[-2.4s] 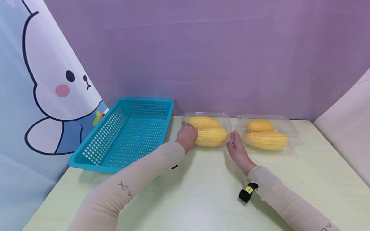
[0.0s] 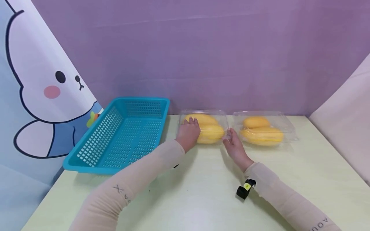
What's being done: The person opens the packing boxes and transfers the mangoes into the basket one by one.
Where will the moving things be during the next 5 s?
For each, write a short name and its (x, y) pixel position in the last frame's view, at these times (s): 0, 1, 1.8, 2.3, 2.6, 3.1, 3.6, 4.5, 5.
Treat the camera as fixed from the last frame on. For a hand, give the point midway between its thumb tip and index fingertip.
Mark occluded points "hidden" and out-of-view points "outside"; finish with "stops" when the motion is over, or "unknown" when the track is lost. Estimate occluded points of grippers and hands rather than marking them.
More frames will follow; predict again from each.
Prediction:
left hand: (194, 125) (217, 132) (220, 128) (221, 128) (221, 128) (222, 129) stops

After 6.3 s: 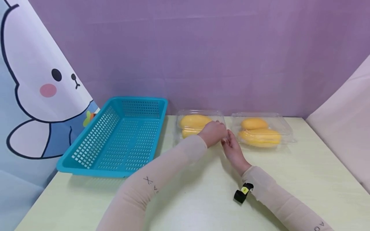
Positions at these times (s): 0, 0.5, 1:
left hand: (219, 133) (218, 131) (215, 126)

